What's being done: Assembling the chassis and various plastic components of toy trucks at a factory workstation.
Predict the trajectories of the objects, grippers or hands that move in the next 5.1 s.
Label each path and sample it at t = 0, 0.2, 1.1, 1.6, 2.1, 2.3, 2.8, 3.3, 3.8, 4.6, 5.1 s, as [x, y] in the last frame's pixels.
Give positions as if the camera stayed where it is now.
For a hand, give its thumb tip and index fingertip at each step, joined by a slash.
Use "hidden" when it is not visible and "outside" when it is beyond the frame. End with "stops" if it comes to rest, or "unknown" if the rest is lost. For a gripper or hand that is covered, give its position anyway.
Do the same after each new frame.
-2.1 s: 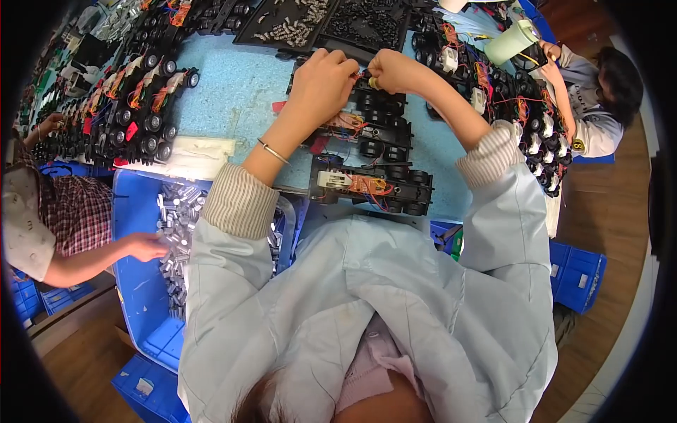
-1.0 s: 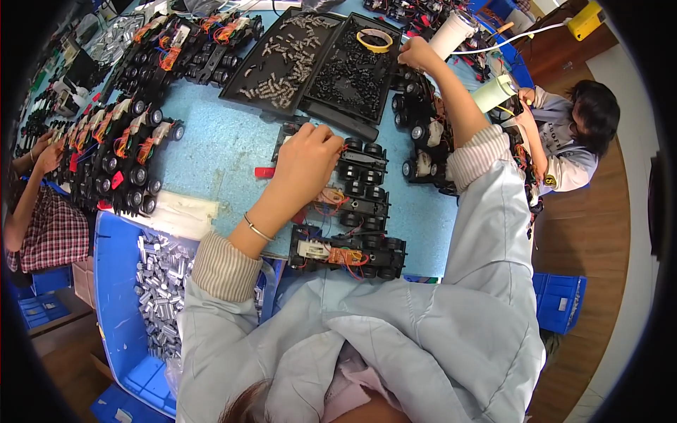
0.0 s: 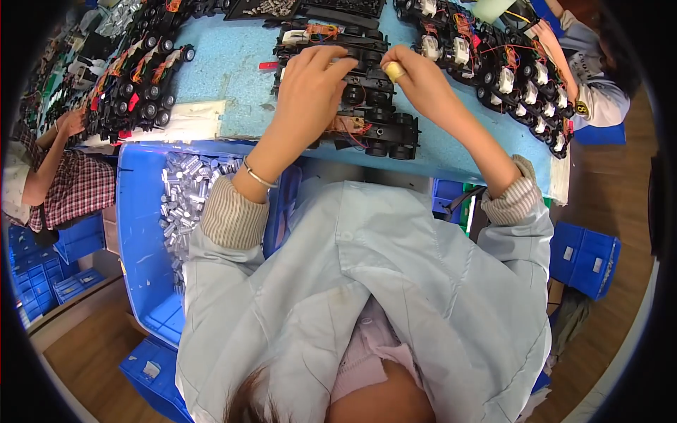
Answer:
black toy truck chassis with wiring: [347, 85] [342, 83] [333, 80] [333, 74] [330, 73] [320, 70] [330, 76] stops
flat black plastic cover plate: hidden hidden hidden hidden hidden hidden hidden hidden hidden [349, 95] [368, 45]
thin metal shaft: [366, 72] [352, 72] [354, 77] hidden hidden hidden hidden hidden hidden hidden hidden
left hand: [340, 75]/[353, 60] [327, 84]/[337, 77] [322, 89]/[327, 85] [319, 94]/[329, 84] [322, 100]/[330, 90] [324, 111]/[338, 88] [348, 154]/[354, 145] [346, 155]/[348, 149] [348, 158]/[351, 151] [328, 99]/[330, 96] [352, 69]/[352, 70]
right hand: [383, 68]/[385, 62] [365, 69]/[374, 65] [369, 79]/[378, 69] outside outside outside [389, 131]/[406, 134] [387, 131]/[398, 133] [392, 126]/[402, 125] [383, 136]/[390, 128] [385, 102]/[381, 95]

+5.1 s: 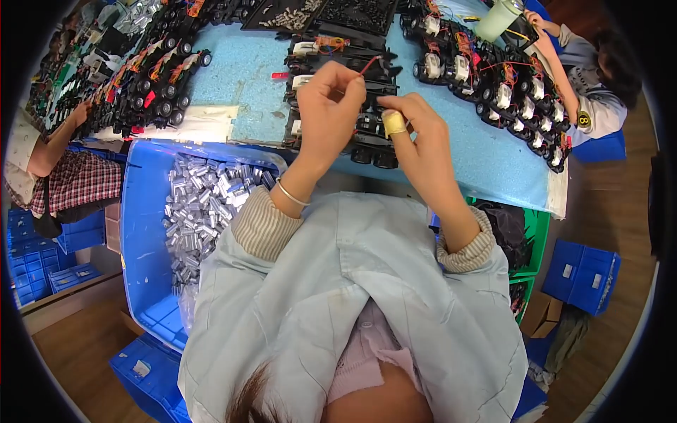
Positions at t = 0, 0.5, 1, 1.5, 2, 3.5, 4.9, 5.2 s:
black toy truck chassis with wiring: [360, 135] [360, 135] [360, 135] [360, 135] [360, 135] [360, 135] [338, 129] [342, 123]
flat black plastic cover plate: [376, 59] [364, 64] [373, 82] [392, 84] [394, 84] [390, 103] [384, 176] [389, 166]
left hand: [360, 81]/[361, 82] [347, 67]/[349, 69] [354, 84]/[353, 90] [391, 91]/[385, 92] [392, 92]/[381, 96] [361, 105]/[354, 117] [357, 163]/[359, 156] [360, 161]/[363, 155]
right hand: [389, 113]/[386, 105] [374, 73]/[367, 71] [389, 88]/[384, 68] [404, 87]/[395, 75] [406, 87]/[398, 78] [420, 111]/[407, 93] [366, 8]/[364, 6] [358, 4]/[356, 2]

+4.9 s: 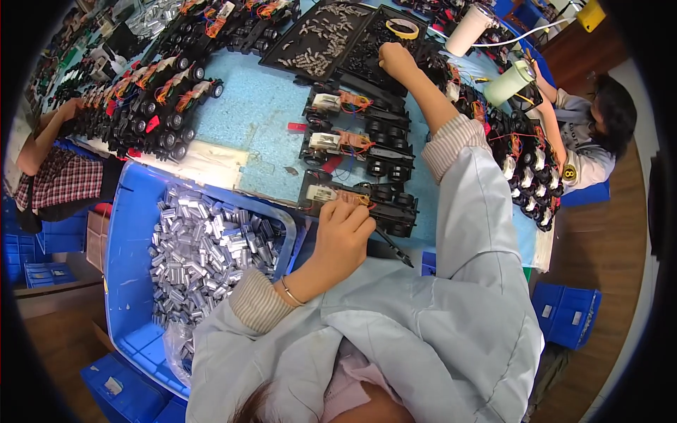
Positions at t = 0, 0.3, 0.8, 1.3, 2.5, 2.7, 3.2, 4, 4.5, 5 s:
black toy truck chassis with wiring: [358, 201] [361, 195] [360, 201] [362, 202] [368, 200] [366, 200] [364, 203] [369, 206] [241, 131] [215, 118]
flat black plastic cover plate: [391, 245] [397, 237] [397, 248] [396, 244] [383, 203] [385, 203] [388, 206] [390, 211] [235, 163] hidden
left hand: [365, 230]/[370, 225] [368, 227]/[373, 223] [367, 232]/[371, 226] [365, 231]/[365, 225] [364, 205]/[359, 202] [363, 212]/[366, 200] [357, 221]/[369, 207] [349, 226]/[370, 206] [231, 142]/[245, 135] [299, 160]/[315, 133]
right hand: [383, 59]/[381, 56] [381, 57]/[379, 55] [391, 207]/[391, 201] [402, 214]/[398, 197] [406, 221]/[388, 200] [406, 222]/[390, 205] [405, 206]/[411, 193] [435, 206]/[434, 191] [437, 205]/[438, 193] [379, 209]/[378, 190]

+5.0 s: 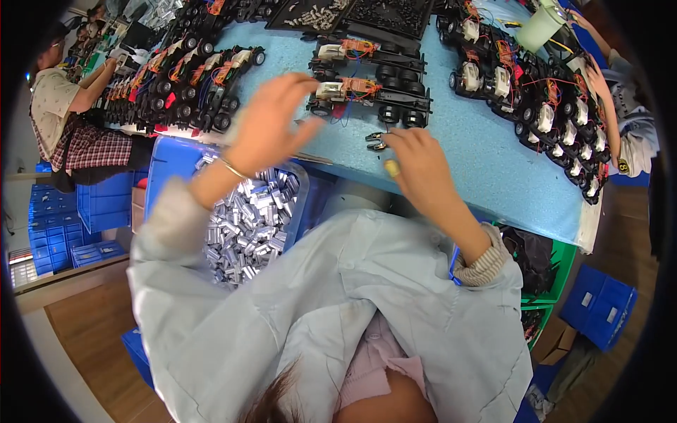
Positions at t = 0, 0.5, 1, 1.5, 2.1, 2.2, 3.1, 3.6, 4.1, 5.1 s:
black toy truck chassis with wiring: [368, 95] [365, 127] [366, 148] stops
flat black plastic cover plate: [383, 141] [434, 111] [445, 80] [389, 53] [389, 87] [391, 82] [410, 81] [426, 89] [416, 102] [398, 107]
left hand: [302, 114]/[312, 84] [337, 132]/[354, 106] [373, 75]/[383, 76] [382, 71]/[391, 73] [353, 84]/[353, 91] [360, 87]/[359, 94] [407, 91]/[397, 95] [414, 103]/[406, 101] [379, 100]/[369, 107] [374, 103]/[370, 94]
right hand: [395, 160]/[390, 139] [416, 122]/[408, 88] [407, 65]/[411, 37] [396, 77]/[391, 67] [401, 95]/[400, 86] [401, 93]/[400, 76] [424, 88]/[417, 78] [428, 101]/[419, 74] [439, 111]/[427, 84] [414, 118]/[414, 101]

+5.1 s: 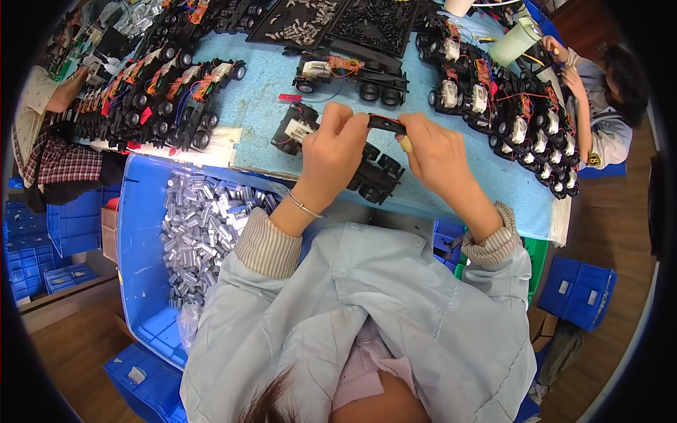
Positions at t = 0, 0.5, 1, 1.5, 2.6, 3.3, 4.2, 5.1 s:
black toy truck chassis with wiring: [338, 151] [331, 154] [338, 134] [337, 136] [352, 133] [349, 132] [347, 154] [278, 134]
flat black plastic cover plate: [383, 124] [368, 185] [391, 172] [384, 177] [375, 132] [369, 135] [378, 157] [296, 160]
left hand: [364, 122]/[362, 113] [342, 177]/[347, 169] [350, 162]/[353, 157] [348, 163]/[350, 159] [348, 126]/[340, 132] [347, 128]/[338, 127] [338, 175]/[356, 154] [261, 122]/[271, 86]
right hand: [401, 136]/[402, 119] [385, 19]/[377, 15] [374, 10]/[373, 9] [380, 136]/[375, 128] [407, 142]/[393, 124] [390, 147]/[372, 133] [418, 157]/[414, 143] [287, 134]/[277, 98]

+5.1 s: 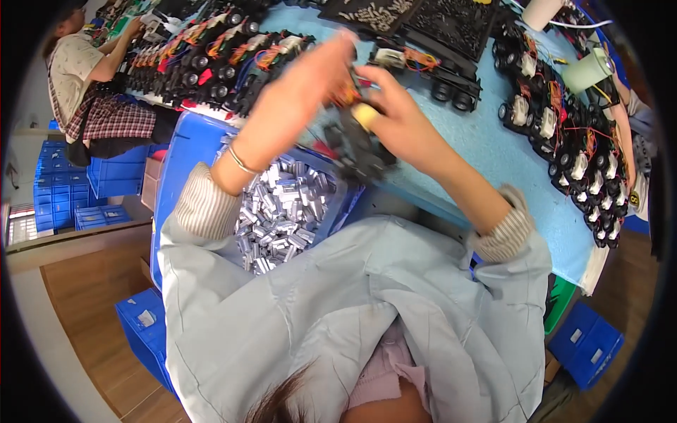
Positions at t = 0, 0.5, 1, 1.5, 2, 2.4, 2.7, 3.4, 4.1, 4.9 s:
black toy truck chassis with wiring: [347, 111] [270, 68] [277, 67] stops
black toy truck chassis with wiring: [425, 69] [425, 69] [430, 66] [407, 111] [394, 140] [399, 137] [411, 146] stops
flat black plastic cover plate: hidden hidden hidden hidden [399, 80] [411, 67] [405, 63] [440, 58] [447, 60] [437, 100]
left hand: [331, 95]/[347, 61] [265, 75]/[264, 52] [370, 81]/[373, 54] [419, 90]/[399, 88] [397, 100]/[369, 94] [411, 86]/[404, 95] [409, 73]/[421, 86] [424, 73]/[431, 76] [428, 71]/[432, 73] [424, 87]/[427, 92]
right hand: [355, 114]/[350, 77] [278, 72]/[281, 50] [456, 96]/[457, 66] [420, 156]/[437, 106] [409, 187]/[419, 139] [413, 181]/[419, 134] [432, 120]/[430, 100] [445, 65]/[452, 71] [442, 77]/[439, 75] [460, 84]/[451, 56]

